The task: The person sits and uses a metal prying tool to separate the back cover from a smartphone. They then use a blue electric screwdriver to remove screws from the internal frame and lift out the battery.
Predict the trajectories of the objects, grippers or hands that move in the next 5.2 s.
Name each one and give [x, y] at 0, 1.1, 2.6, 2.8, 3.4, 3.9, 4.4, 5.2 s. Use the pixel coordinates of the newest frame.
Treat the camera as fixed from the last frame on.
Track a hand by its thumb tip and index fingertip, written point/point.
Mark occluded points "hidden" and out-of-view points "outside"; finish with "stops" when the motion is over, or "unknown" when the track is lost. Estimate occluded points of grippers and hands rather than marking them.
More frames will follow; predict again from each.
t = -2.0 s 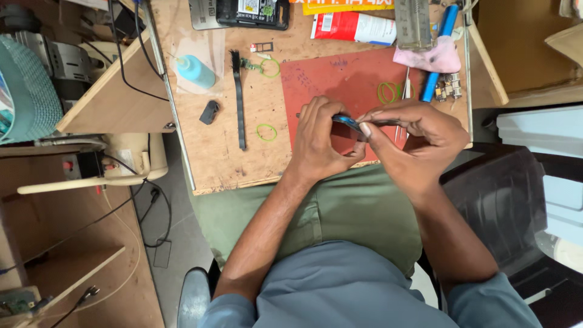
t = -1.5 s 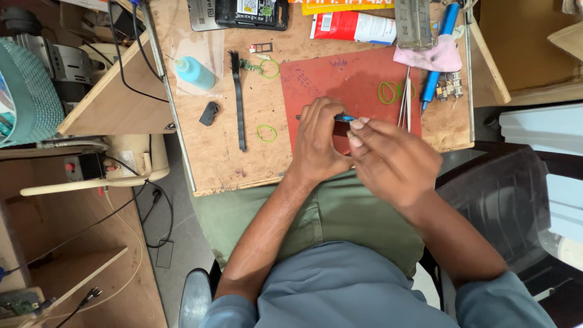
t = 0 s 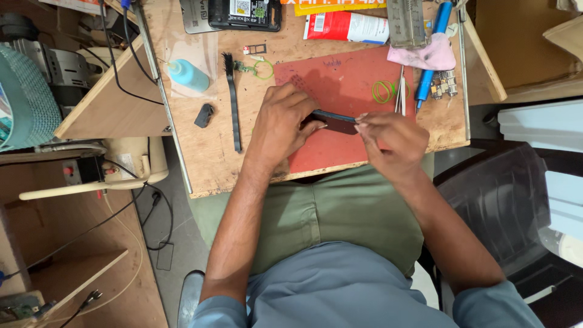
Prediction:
smartphone body: [330, 117] [316, 117] [328, 126] [330, 133] [328, 124] [334, 127] [330, 129] [317, 128]
dark phone back cover: [332, 115] [318, 116] [330, 125] [332, 132] [332, 120] [335, 123] [334, 114] [351, 104]
metal prying blade: [357, 123] [348, 142] hidden hidden hidden hidden hidden hidden
left hand: [322, 129]/[315, 112] [320, 121]/[283, 70] [330, 108]/[307, 93] [330, 117]/[312, 101] [334, 136]/[306, 73] [348, 143]/[309, 75] [344, 141]/[309, 76] [323, 140]/[301, 74]
right hand: [358, 124]/[364, 130] [351, 144]/[356, 144] [367, 136]/[376, 138] [389, 122]/[390, 124] [336, 164]/[342, 116] [349, 147]/[345, 122] [353, 137]/[354, 123] [368, 121]/[372, 112]

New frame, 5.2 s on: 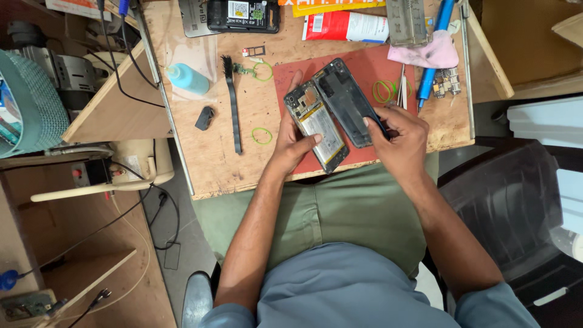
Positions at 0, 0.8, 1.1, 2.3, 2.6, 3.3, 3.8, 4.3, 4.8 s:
smartphone body: [316, 127] [312, 123] [310, 122] [303, 121] [302, 121] [302, 121] [297, 124] [289, 127] [298, 137]
dark phone back cover: [350, 102] [359, 95] [372, 85] [357, 87] [358, 99] [355, 93] [324, 78] [325, 93] [329, 82]
white phone battery with yellow edges: [322, 134] [318, 131] [315, 131] [309, 130] [307, 129] [307, 129] [304, 133] [298, 135] [307, 142]
left hand: [322, 140]/[299, 73] [319, 131]/[311, 87] [315, 124]/[310, 90] [268, 109]/[297, 91] [268, 109]/[296, 89] [267, 111]/[297, 89] [261, 119]/[285, 83] [257, 123]/[271, 83] [260, 146]/[263, 101]
right hand: [367, 119]/[372, 110] [381, 109]/[384, 101] [394, 97]/[399, 87] [344, 121]/[348, 119] [366, 99]/[369, 96] [345, 131]/[347, 124] [351, 103]/[346, 91] [365, 125]/[348, 121] [323, 175]/[331, 124]

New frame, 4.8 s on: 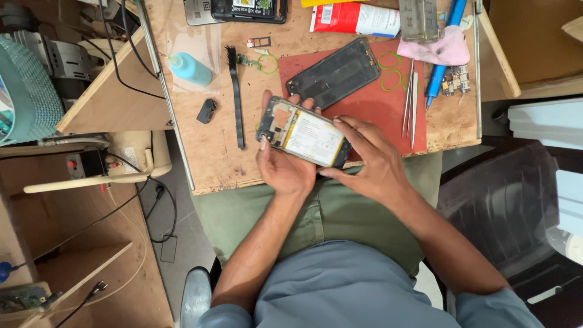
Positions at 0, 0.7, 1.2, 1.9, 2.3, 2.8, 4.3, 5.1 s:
smartphone body: [303, 132] [340, 132] [345, 131] [346, 132] [343, 132] [333, 135] stops
blue electric screwdriver: [445, 50] [445, 50] [445, 50] [485, 99] [505, 61] [374, 98] [332, 99] [348, 101]
white phone battery with yellow edges: [313, 138] [349, 131] [354, 129] [355, 132] [350, 134] [336, 136] stops
left hand: [264, 141]/[268, 94] [316, 159]/[310, 113] [321, 160]/[313, 116] [323, 157]/[314, 115] [319, 159]/[313, 112] [318, 158]/[311, 112] [317, 159]/[309, 113] [303, 115]/[312, 103]
right hand: [327, 172]/[339, 119] [403, 121]/[390, 104] [438, 79]/[444, 67] [514, 126]/[546, 70] [459, 112]/[577, 60] [359, 100]/[422, 65] [336, 103]/[348, 72] [354, 101]/[381, 77]

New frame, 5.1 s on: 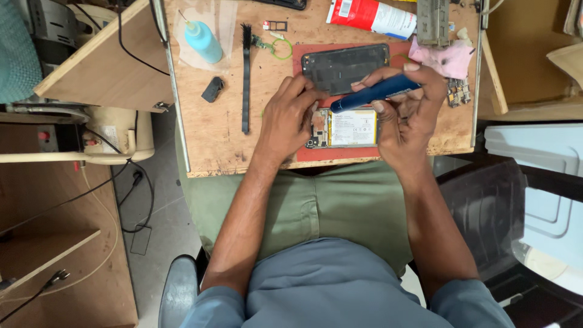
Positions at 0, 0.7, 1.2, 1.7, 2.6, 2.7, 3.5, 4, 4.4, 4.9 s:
blue electric screwdriver: [376, 92] [375, 92] [402, 88] [407, 97] [385, 108] [384, 108] [371, 131] [380, 118] [380, 120] [401, 118]
left hand: [312, 107]/[324, 95] [326, 117]/[328, 107] [329, 115]/[328, 106] [325, 109]/[323, 99] [323, 107]/[321, 98] [323, 108]/[321, 98] [330, 90]/[327, 75] [315, 121]/[325, 111] [317, 135]/[329, 124] [326, 137]/[325, 133]
right hand: [372, 96]/[405, 73] [369, 96]/[404, 72] [402, 90]/[469, 57] [407, 98]/[469, 69] [383, 112]/[428, 79] [381, 113]/[424, 82] [367, 135]/[393, 125] [379, 124]/[414, 99] [377, 127]/[411, 105] [406, 121]/[454, 99]

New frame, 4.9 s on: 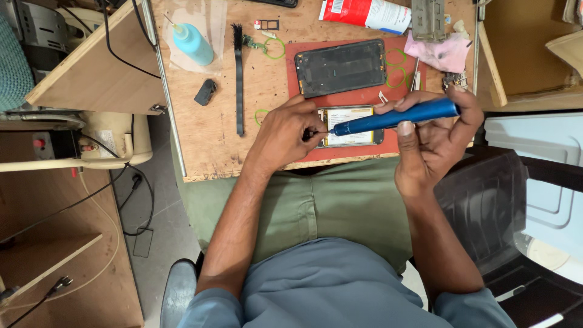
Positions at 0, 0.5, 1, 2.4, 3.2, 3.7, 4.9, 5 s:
blue electric screwdriver: [395, 118] [380, 132] [363, 155] [393, 135] [449, 101] [426, 71] [428, 86] [431, 92]
small silver metal bracket: [322, 126] [322, 126] [322, 126] hidden [314, 140] [323, 72] stops
left hand: [321, 137]/[319, 133] [315, 130]/[310, 125] [312, 116]/[309, 113] [320, 151]/[326, 141] [303, 145]/[300, 141] [315, 93]/[309, 88] [314, 124]/[315, 117] [317, 123]/[318, 117]
right hand: [402, 120]/[449, 97] [384, 138]/[421, 112] [355, 158]/[369, 154] [397, 137]/[447, 118] [455, 104]/[530, 84] [436, 62]/[504, 40] [420, 95]/[421, 68] [418, 96]/[419, 72]

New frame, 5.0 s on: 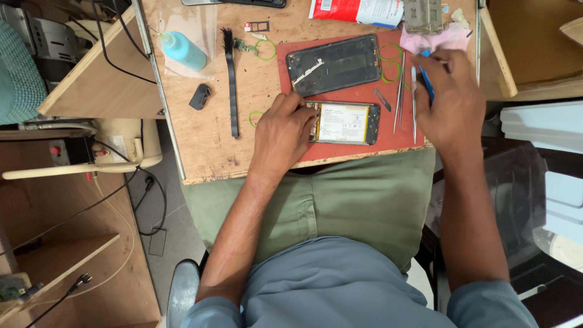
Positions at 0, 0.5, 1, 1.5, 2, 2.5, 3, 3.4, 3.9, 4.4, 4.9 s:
smartphone body: [337, 122] [335, 122] [337, 122] [338, 122] [337, 124] [337, 124] [339, 125] [337, 124] [337, 121] [332, 128] [339, 109]
metal prying blade: [383, 99] [380, 97] [377, 95] [376, 103] [363, 105] [361, 105] [358, 105] [354, 112] [390, 87] stops
blue electric screwdriver: [427, 82] [445, 93] stops
white phone battery with yellow edges: [343, 123] [343, 123] [343, 123] [343, 123] [343, 123] [343, 123] [343, 123] [345, 128] [321, 137] [247, 159] [254, 145]
left hand: [314, 120]/[314, 114] [305, 116]/[302, 117] [303, 122]/[304, 118] [324, 141]/[319, 96] [323, 146]/[317, 101] [325, 145]/[317, 101] [327, 145]/[318, 99] [326, 146]/[318, 102] [324, 142]/[321, 133] [234, 147]/[230, 152] [246, 126]/[243, 129]
right hand: [418, 88]/[416, 63] [368, 117]/[368, 96] [382, 103]/[388, 98] [380, 103]/[378, 97] [370, 109]/[368, 105] [373, 110]/[367, 106] [367, 105]/[364, 100] [361, 116]/[359, 113] [393, 90]/[391, 81] [348, 150]/[357, 114] [362, 122]/[367, 93]

